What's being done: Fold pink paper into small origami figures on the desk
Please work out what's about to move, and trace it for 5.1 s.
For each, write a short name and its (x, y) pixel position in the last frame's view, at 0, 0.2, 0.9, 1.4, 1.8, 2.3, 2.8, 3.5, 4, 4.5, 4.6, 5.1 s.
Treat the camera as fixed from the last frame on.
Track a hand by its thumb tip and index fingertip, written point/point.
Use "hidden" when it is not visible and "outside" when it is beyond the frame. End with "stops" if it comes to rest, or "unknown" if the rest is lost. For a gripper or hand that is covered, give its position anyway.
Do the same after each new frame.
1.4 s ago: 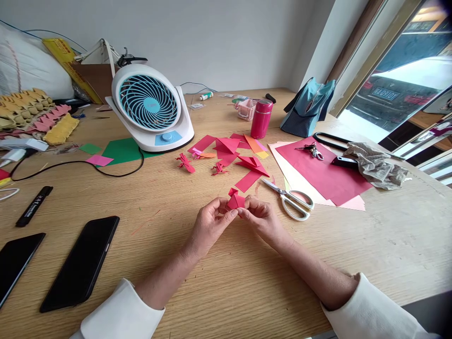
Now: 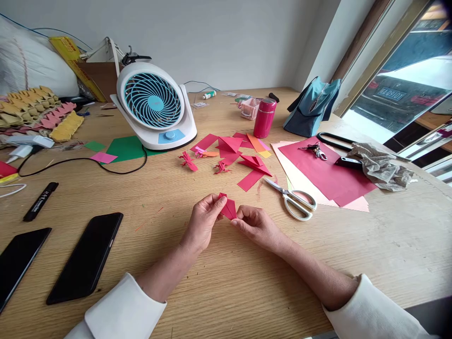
folded pink origami paper: (228, 208) (233, 201) (231, 201) (233, 204) (230, 207) (233, 212) (233, 220) (236, 216) (234, 217) (245, 207) (248, 206) (242, 203)
left hand: (230, 198)/(225, 202) (235, 201)/(228, 207) (238, 206)/(233, 213) (230, 200)/(226, 217) (231, 200)/(225, 210) (234, 204)/(227, 215) (236, 217)/(230, 228) (239, 209)/(229, 221) (237, 207)/(234, 217) (246, 216)/(242, 220) (247, 217)/(243, 220) (238, 213)/(237, 217)
right hand: (229, 222)/(241, 227) (232, 215)/(244, 223) (231, 218)/(243, 225) (230, 219)/(245, 228) (228, 223)/(243, 230) (234, 215)/(240, 222) (233, 215)/(239, 219) (241, 206)/(240, 212) (238, 210)/(241, 214) (249, 201)/(252, 207) (250, 201)/(254, 208) (244, 205)/(249, 205)

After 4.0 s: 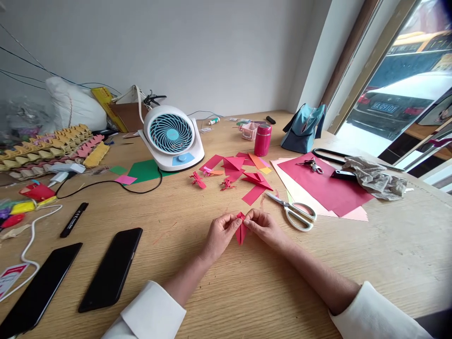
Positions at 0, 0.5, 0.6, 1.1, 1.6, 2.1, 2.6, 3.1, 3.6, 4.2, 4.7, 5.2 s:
folded pink origami paper: (241, 228) (251, 219) (253, 218) (247, 215) (243, 212) (243, 220) (244, 225) (248, 230) (250, 235) (252, 233) (251, 230) (252, 229)
left hand: (243, 218)/(241, 228) (252, 228)/(248, 232) (253, 228)/(249, 232) (245, 225)/(244, 228) (239, 217)/(236, 220) (235, 224)/(239, 227) (236, 228)/(243, 231) (239, 239)/(248, 229) (251, 236)/(252, 236) (250, 238)/(251, 242) (249, 244)/(256, 236) (249, 246)/(257, 234)
right hand: (244, 220)/(247, 225) (253, 213)/(257, 219) (254, 213)/(258, 219) (249, 216)/(253, 217) (249, 214)/(251, 215) (254, 226)/(247, 223) (250, 231)/(245, 226) (255, 229)/(249, 229) (259, 237)/(251, 236) (257, 230)/(257, 232) (255, 227)/(257, 230) (262, 227)/(258, 227)

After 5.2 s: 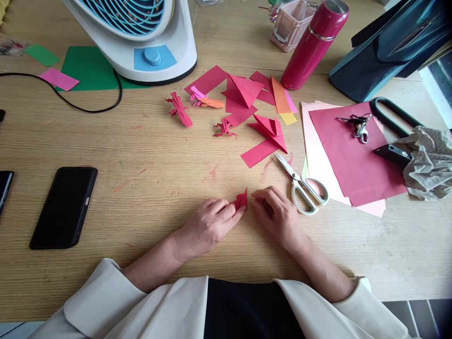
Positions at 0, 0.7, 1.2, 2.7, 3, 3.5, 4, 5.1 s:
left hand: (233, 219)/(246, 207) (229, 220)/(246, 206) (232, 220)/(246, 208) (233, 202)/(236, 205) (228, 212)/(243, 204) (230, 226)/(239, 202) (232, 234)/(241, 202) (236, 242)/(245, 201)
right hand: (256, 203)/(250, 201) (256, 222)/(244, 210) stops

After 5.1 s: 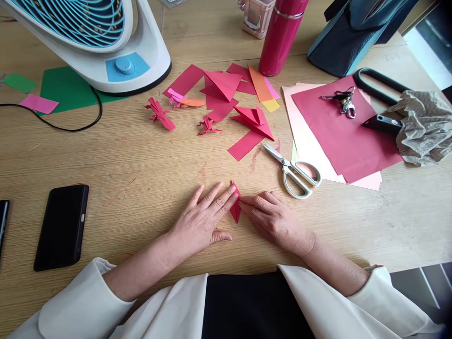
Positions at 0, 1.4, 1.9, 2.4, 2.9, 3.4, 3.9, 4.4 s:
folded pink origami paper: (235, 202) (234, 201) (234, 202) (235, 204) (237, 199) (220, 187) (219, 198) (215, 195)
left hand: (234, 237)/(238, 195) (215, 243)/(241, 213) (213, 248)/(242, 223) (229, 213)/(236, 201) (232, 198)/(232, 199) (227, 192)/(223, 181) (231, 196)/(223, 196) (225, 191)/(219, 190)
right hand: (249, 215)/(235, 205) (253, 213)/(236, 205) (253, 212)/(236, 205) (253, 211)/(237, 208) (248, 208)/(245, 204) (223, 199)/(231, 184) (215, 209)/(229, 213) (217, 217)/(239, 213)

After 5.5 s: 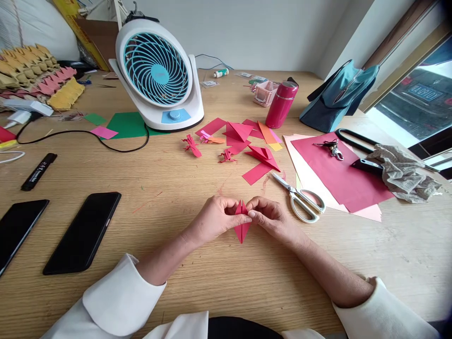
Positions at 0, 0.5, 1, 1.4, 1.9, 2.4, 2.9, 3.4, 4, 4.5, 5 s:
folded pink origami paper: (242, 221) (242, 230) (243, 232) (242, 208) (240, 212) (241, 211) (241, 208) (239, 207) (239, 208) (243, 203) (248, 209)
left hand: (255, 217)/(234, 222) (254, 228)/(234, 230) (255, 229)/(235, 231) (246, 205)/(239, 215) (246, 206)/(243, 214) (247, 204)/(243, 212) (247, 207)/(241, 212) (244, 208)/(238, 212) (245, 213)/(242, 212) (242, 212)/(243, 195) (243, 213)/(248, 214)
right hand: (248, 212)/(248, 214) (246, 220)/(251, 221) (246, 219)/(252, 220) (252, 203)/(255, 207) (247, 211)/(251, 214) (248, 209)/(252, 213) (247, 209)/(250, 213) (248, 208)/(251, 214) (246, 208)/(249, 212) (254, 200)/(254, 199) (249, 204)/(252, 209)

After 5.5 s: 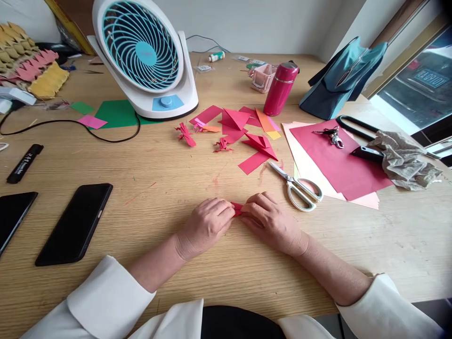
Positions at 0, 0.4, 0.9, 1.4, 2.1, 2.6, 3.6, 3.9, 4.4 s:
right hand: (244, 217)/(239, 214) (240, 218)/(238, 221) (239, 216)/(239, 220) (237, 215)/(238, 220) (239, 216)/(237, 220) (237, 214)/(238, 219) (243, 212)/(245, 218) (242, 213)/(244, 217) (249, 213)/(249, 216)

